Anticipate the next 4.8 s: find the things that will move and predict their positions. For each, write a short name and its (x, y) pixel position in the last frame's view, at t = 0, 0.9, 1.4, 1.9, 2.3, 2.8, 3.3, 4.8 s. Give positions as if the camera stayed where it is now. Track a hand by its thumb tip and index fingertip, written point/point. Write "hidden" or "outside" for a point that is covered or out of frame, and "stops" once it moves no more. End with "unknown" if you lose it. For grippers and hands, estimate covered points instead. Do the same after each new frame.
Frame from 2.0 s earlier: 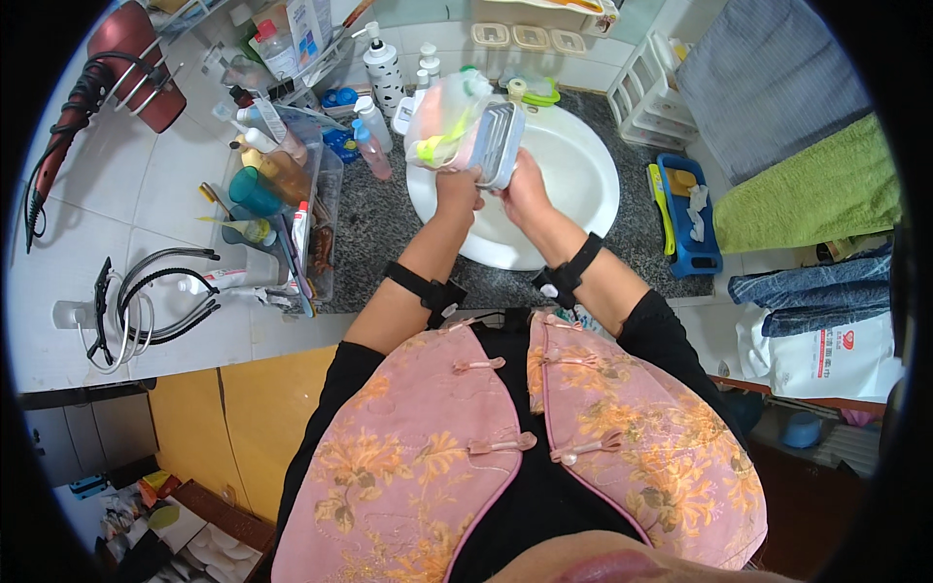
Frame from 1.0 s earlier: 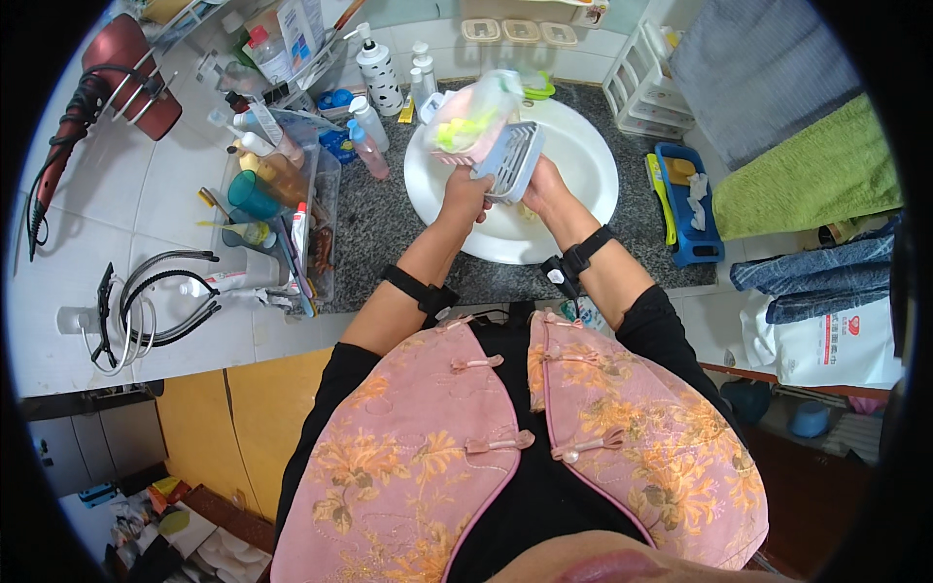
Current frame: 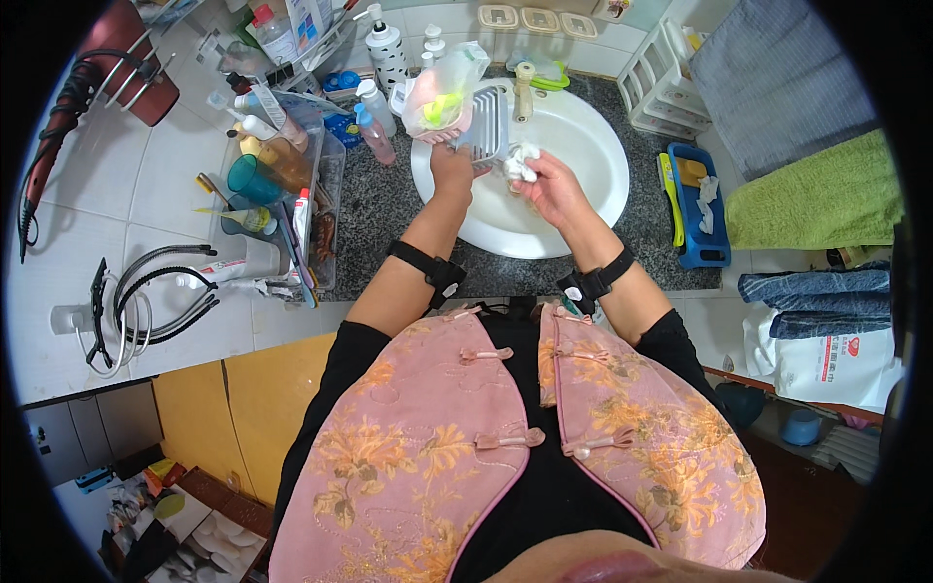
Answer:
pink and blue two-tier soap rack: (466, 121) (479, 135) (488, 143) (488, 168) (474, 158) (483, 162) (476, 165) (440, 132)
crumpled white wipe: (520, 162) (515, 97) (524, 111) (515, 131) (507, 149) hidden hidden (470, 149)
clear soap box with green latch: (436, 98) (439, 106) (461, 111) (464, 140) (464, 123) (496, 131) (483, 137) (405, 104)
translucent mesh net with green handle: (466, 64) (468, 74) (509, 95) (509, 117) (510, 98) (541, 123) (530, 125) hidden
left hand: (469, 145)/(460, 136) (481, 174)/(473, 153) (479, 169)/(477, 154) (476, 152)/(491, 142) (461, 145)/(472, 136) (471, 148)/(480, 142) (462, 151)/(475, 148) (463, 144)/(473, 141)
right hand: (528, 159)/(517, 148) (527, 111)/(528, 101) (523, 118)/(522, 119) (516, 137)/(518, 134) (503, 150)/(505, 140) (490, 177)/(480, 164) (473, 201)/(460, 199) (476, 160)/(473, 147)

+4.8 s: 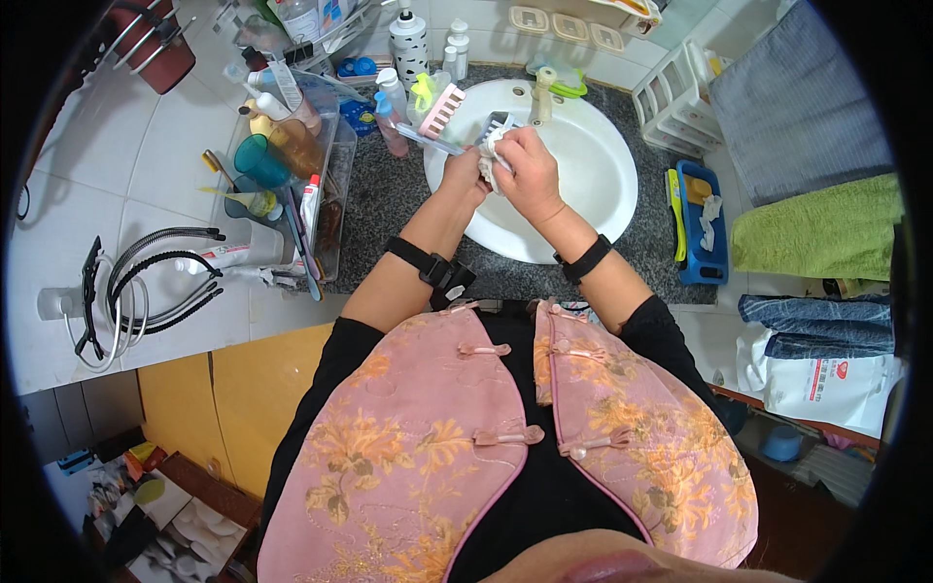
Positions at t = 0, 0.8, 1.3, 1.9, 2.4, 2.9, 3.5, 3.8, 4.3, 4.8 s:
pink and blue two-tier soap rack: (458, 128) (471, 133) (500, 139) (504, 162) (491, 145) (483, 146) (504, 153) (490, 159) (506, 174) (525, 170)
crumpled white wipe: (494, 150) (522, 138) (564, 122) (556, 137) (545, 183) (574, 167) (544, 143) (501, 164) (539, 152) (548, 175)
clear soap box with green latch: (424, 96) (406, 118) (400, 187) stops
translucent mesh net with green handle: hidden (383, 104) (406, 108) (434, 115) stops
left hand: (480, 143)/(490, 141) (500, 143)/(510, 144) (518, 156)/(532, 157) (526, 182)/(531, 167) (471, 138)/(488, 119) (448, 147)/(453, 115) (474, 165)/(476, 131) (466, 163)/(459, 139) (485, 181)/(483, 148) (500, 177)/(499, 153)
right hand: (499, 162)/(497, 148) (523, 158)/(522, 127) (556, 129)/(558, 112) (570, 145)/(552, 135) (547, 168)/(534, 159) (579, 167)/(571, 157) (542, 158)/(549, 125) (508, 190)/(498, 160) (548, 162)/(540, 158) (570, 171)/(560, 159)

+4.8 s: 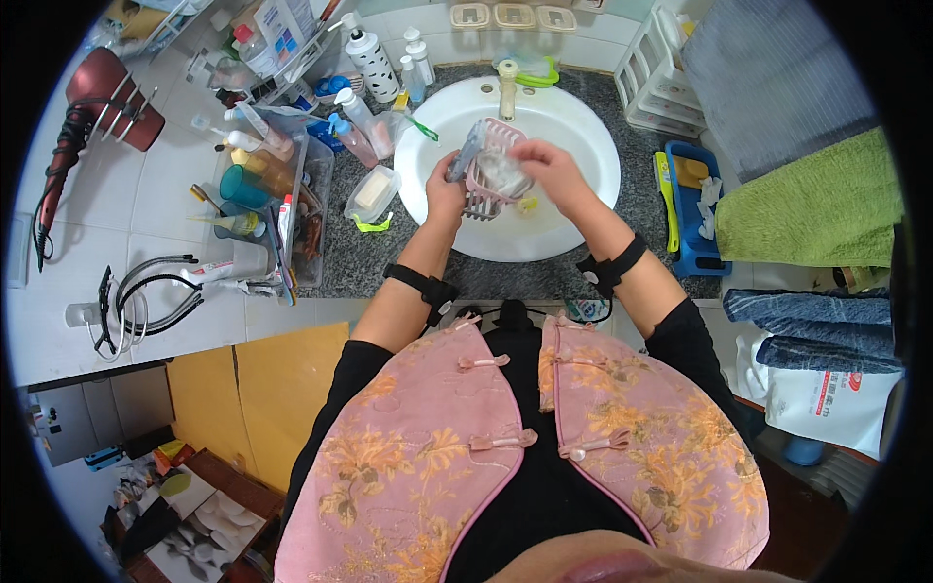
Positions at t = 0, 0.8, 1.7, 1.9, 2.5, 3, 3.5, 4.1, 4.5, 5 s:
pink and blue two-tier soap rack: (490, 168) (484, 164) (492, 143) (494, 143) (496, 143) (499, 144) (503, 153) (486, 150) stops
crumpled white wipe: (500, 172) (548, 131) (524, 104) (528, 107) (529, 105) (529, 103) (538, 126) (517, 134) stops
left hand: (464, 178)/(462, 154) (471, 189)/(464, 173) (492, 177)/(480, 164) (496, 176)/(483, 164) (499, 176)/(487, 166) (504, 175)/(492, 163) (502, 182)/(490, 164) (505, 140)/(504, 121) (514, 139)/(512, 131) (514, 145)/(510, 126)
right hand: (524, 165)/(511, 154) (558, 113)/(548, 111) (507, 85)/(516, 71) (508, 87)/(511, 71) (513, 88)/(508, 70) (513, 88)/(508, 71) (536, 117)/(541, 110) (526, 132)/(523, 121) (522, 128)/(519, 128) (521, 135)/(517, 129)

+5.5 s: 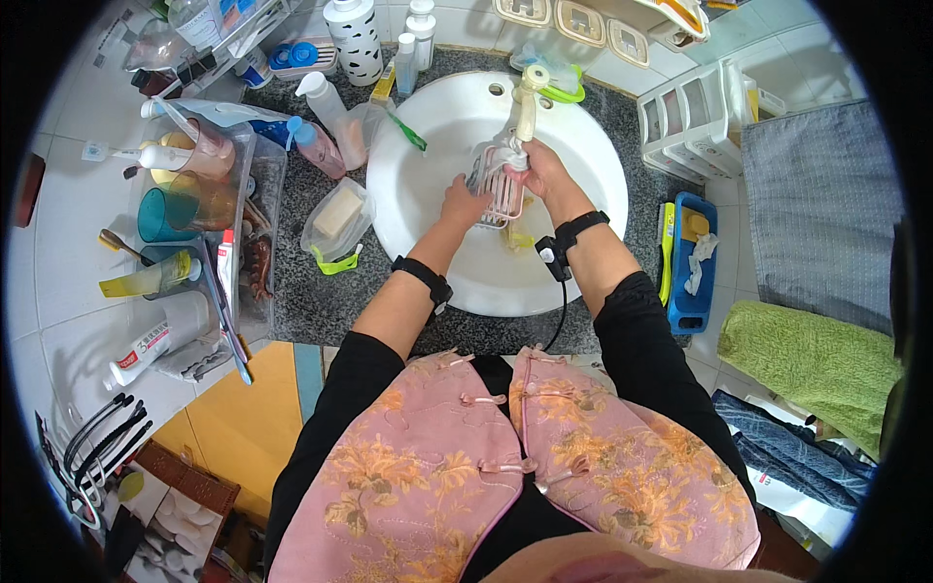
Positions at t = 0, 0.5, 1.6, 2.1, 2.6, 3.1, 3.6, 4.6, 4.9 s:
pink and blue two-tier soap rack: (496, 185) (500, 185) (468, 169) (471, 204) (444, 264) (386, 296) (373, 310) (365, 318) (367, 320)
crumpled white wipe: (510, 157) (522, 176) (531, 104) (508, 168) (475, 226) (441, 247) (437, 240) hidden hidden
left hand: (490, 197)/(458, 174) (497, 201)/(468, 184) (457, 176)/(448, 164) (436, 187)/(419, 159) (421, 217)/(408, 185) (393, 242)/(382, 209) (381, 251)/(377, 219) (381, 259)/(374, 232) (386, 254)/(381, 227)
right hand: (519, 142)/(507, 136) (524, 138)/(516, 145) (524, 77)/(544, 68) (514, 177)/(506, 144) (486, 222)/(489, 161) (464, 259)/(446, 242) (451, 259)/(430, 248) (444, 265)/(428, 255) (448, 251)/(437, 243)

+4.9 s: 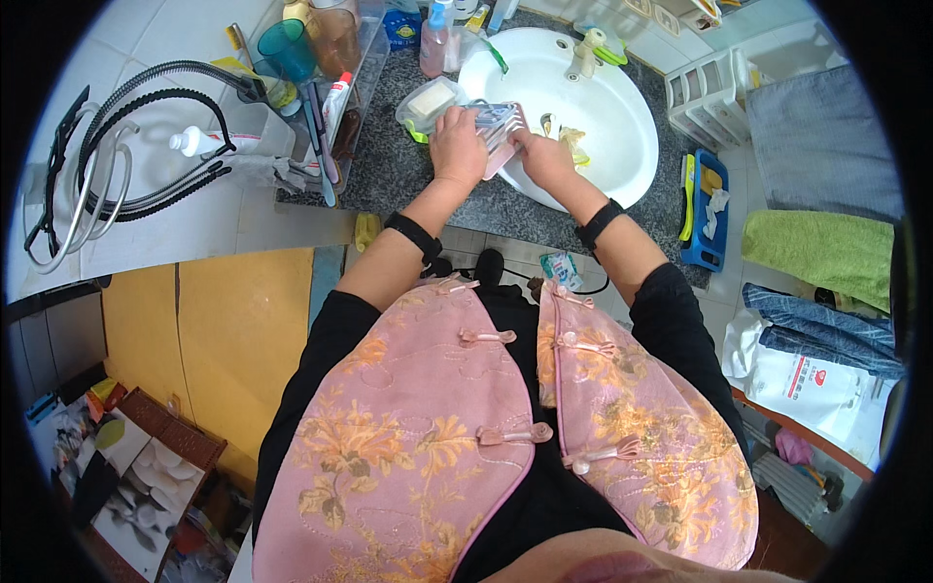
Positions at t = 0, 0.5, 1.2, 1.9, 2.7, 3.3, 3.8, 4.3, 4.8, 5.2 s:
pink and blue two-tier soap rack: (494, 134) (501, 128) (511, 107) (523, 109) (553, 118) (527, 104) (545, 113) (559, 128) (548, 120) (551, 124)
crumpled white wipe: hidden hidden (575, 106) (551, 125) (543, 156) (549, 142) (526, 142) (525, 148) (524, 155) (524, 160)
left hand: (475, 135)/(474, 112) (476, 132)/(473, 110) (491, 104)/(494, 96) (503, 100)/(505, 95) (540, 128)/(526, 103) (512, 112)/(505, 99) (526, 122)/(517, 106) (527, 122)/(529, 110) (498, 110)/(512, 101) (503, 106)/(509, 99)
right hand: (523, 147)/(513, 141) (515, 164)/(500, 157) (590, 98)/(584, 84) (562, 121)/(577, 108) (555, 124)/(554, 126) (550, 151)/(550, 121) (526, 144)/(533, 135) (523, 136)/(525, 122) (519, 134)/(518, 122) (516, 172)/(519, 148)

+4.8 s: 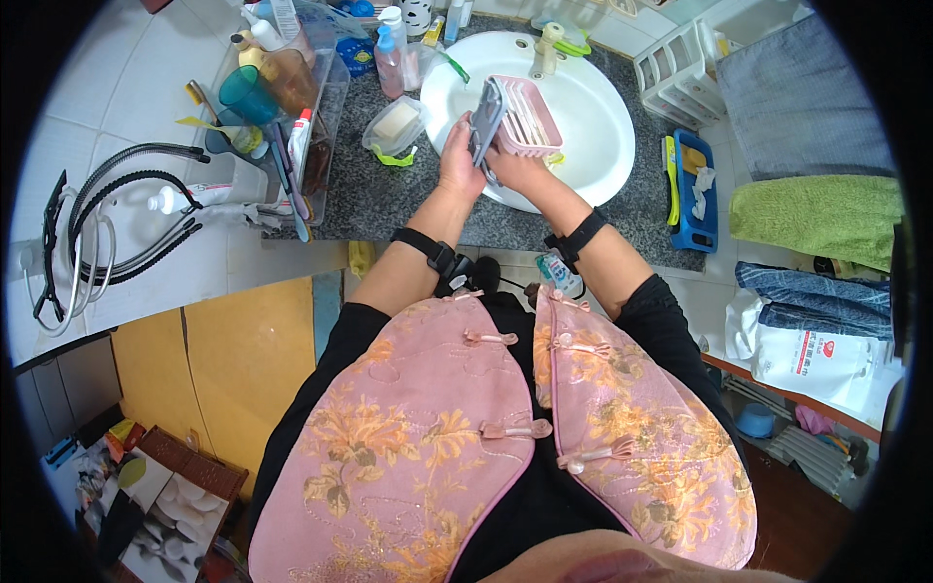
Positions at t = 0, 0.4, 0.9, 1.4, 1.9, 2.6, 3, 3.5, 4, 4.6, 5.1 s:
pink and blue two-tier soap rack: (513, 124) (516, 128) (523, 119) (510, 112) (485, 129) (504, 133) (508, 140) (502, 139) (512, 146) (526, 156) (511, 148)
crumpled white wipe: (492, 163) (492, 169) (506, 155) (494, 139) (513, 152) (522, 131) (529, 126) (509, 147) (506, 141) (525, 118) (510, 130)
left hand: (461, 122)/(475, 110) (465, 117)/(472, 109) (469, 107)/(494, 105) (469, 99)/(465, 99) (468, 115)/(469, 111) (498, 115)/(499, 112) (502, 121)/(505, 121) (482, 111)/(498, 114) (486, 119)/(510, 125) (496, 123)/(509, 131) (488, 117)/(509, 119)
right hand: (484, 143)/(482, 131) (484, 183)/(486, 157) (491, 168)/(492, 150) (494, 149)/(492, 134) (514, 155)/(509, 145) (519, 140)/(516, 134) (520, 102)/(516, 90) (521, 163)/(513, 153) (513, 151)/(506, 145) (532, 95)/(527, 91) (520, 149)/(506, 133)

